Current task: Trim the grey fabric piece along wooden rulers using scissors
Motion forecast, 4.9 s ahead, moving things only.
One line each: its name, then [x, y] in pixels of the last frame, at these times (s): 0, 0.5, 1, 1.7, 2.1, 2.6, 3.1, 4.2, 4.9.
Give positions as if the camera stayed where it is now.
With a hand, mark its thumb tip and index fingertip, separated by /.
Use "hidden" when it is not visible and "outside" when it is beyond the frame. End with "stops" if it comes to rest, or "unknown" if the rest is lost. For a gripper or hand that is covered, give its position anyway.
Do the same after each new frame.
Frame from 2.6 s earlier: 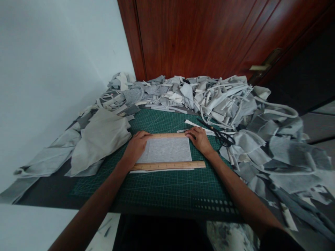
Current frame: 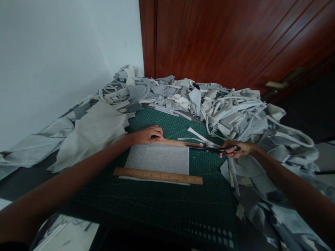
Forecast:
black scissors: [215, 151] [212, 150] [213, 150] [210, 148] [210, 147] [209, 148] [210, 149] [204, 149] [203, 149]

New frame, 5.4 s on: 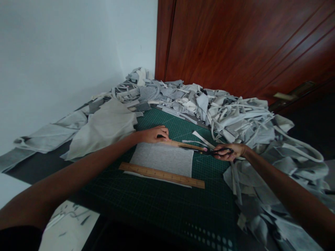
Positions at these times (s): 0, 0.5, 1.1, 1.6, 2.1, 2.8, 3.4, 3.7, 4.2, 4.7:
black scissors: [206, 151] [202, 150] [202, 151] [201, 151] [198, 149] [197, 148] [194, 148] [191, 148] [191, 149] [187, 148]
right hand: [215, 150]/[219, 158] [210, 149]/[214, 157] [211, 151]/[214, 158] [210, 152]/[214, 157] [206, 149]/[210, 156] [205, 149]/[210, 155] [203, 149]/[207, 154] [200, 148]/[204, 154] [199, 148]/[204, 155] [197, 148]/[200, 153]

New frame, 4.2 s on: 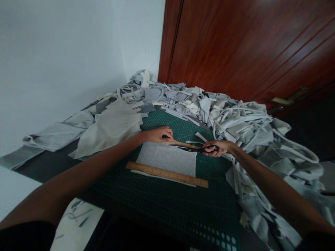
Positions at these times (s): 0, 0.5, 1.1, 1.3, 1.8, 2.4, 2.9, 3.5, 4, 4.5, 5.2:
black scissors: [195, 149] [191, 148] [189, 148] [189, 148] [187, 147] [185, 147] [185, 147] [182, 146] [181, 146] [181, 146] [175, 146]
right hand: [203, 149]/[207, 155] [200, 148]/[204, 154] [198, 149]/[201, 154] [198, 149]/[201, 154] [196, 148]/[199, 153] [194, 147]/[197, 153] [194, 148]/[196, 153] [190, 146]/[193, 151] [189, 147]/[192, 152] [188, 145]/[192, 152] [184, 147]/[186, 151]

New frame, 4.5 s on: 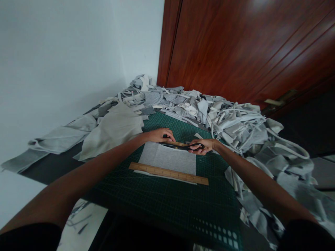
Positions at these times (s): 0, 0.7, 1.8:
black scissors: [181, 146] [176, 146] [172, 146]
right hand: [188, 145]/[192, 152] [184, 147]/[186, 151] [180, 147]/[183, 150]

